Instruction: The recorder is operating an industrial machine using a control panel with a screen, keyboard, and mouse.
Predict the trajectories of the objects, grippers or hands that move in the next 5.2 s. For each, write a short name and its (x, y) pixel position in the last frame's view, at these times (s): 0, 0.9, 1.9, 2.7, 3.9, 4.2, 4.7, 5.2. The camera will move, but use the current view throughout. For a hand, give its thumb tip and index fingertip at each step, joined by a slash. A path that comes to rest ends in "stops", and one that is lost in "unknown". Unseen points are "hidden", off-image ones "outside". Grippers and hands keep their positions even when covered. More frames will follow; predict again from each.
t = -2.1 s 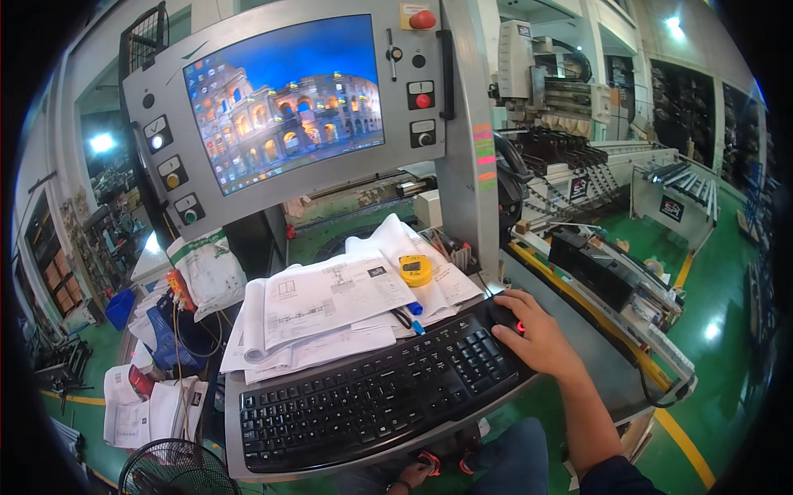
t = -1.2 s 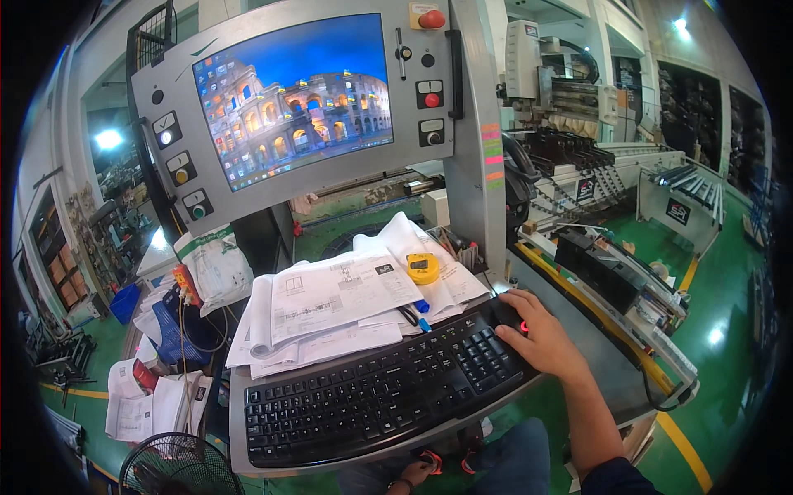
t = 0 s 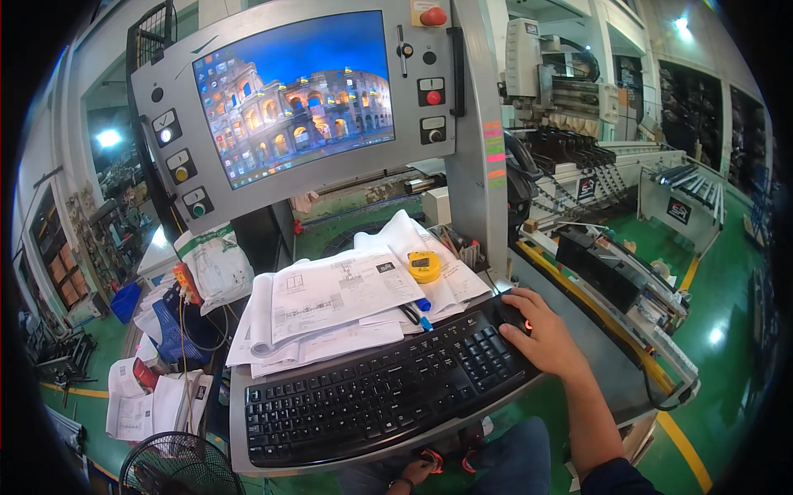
black computer mouse with glowing logo: (513, 316) (513, 316) (513, 317) (502, 318) (490, 319) stops
left hand: (438, 462)/(433, 466) (437, 463)/(433, 466) (437, 464)/(431, 466) (430, 464)/(425, 468) (425, 468)/(417, 471) stops

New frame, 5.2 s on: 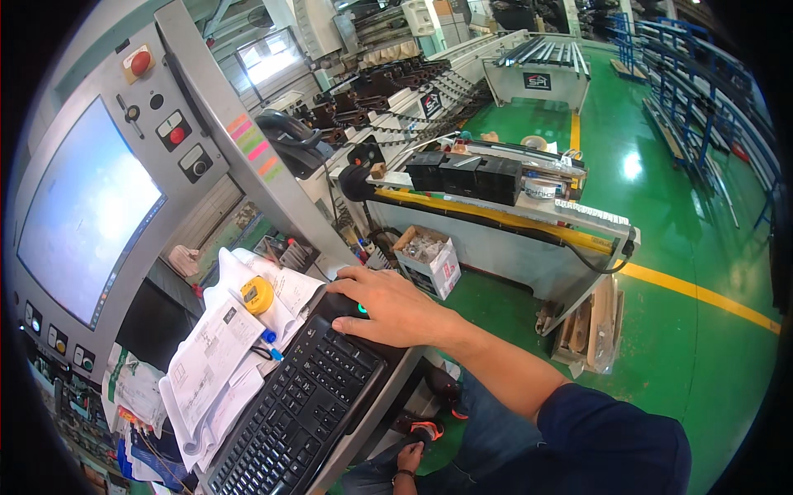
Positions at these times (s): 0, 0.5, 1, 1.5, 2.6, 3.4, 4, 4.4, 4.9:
left hand: (421, 441)/(420, 446) (422, 441)/(420, 445) (427, 438)/(425, 441) (428, 439)/(427, 443) (434, 439)/(433, 442) (420, 432)/(409, 429) (407, 397)/(420, 394) (421, 409)/(437, 413) (432, 433)/(433, 437)

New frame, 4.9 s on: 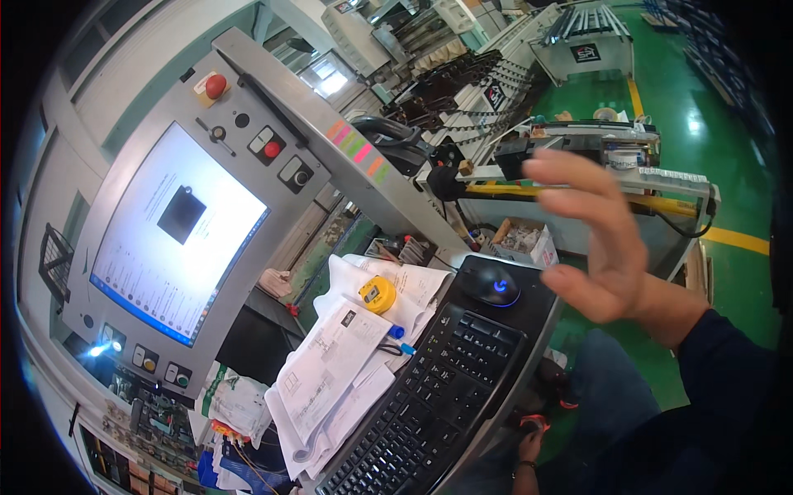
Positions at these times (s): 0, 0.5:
right hand: (547, 283)/(543, 183) (485, 275)/(475, 230)

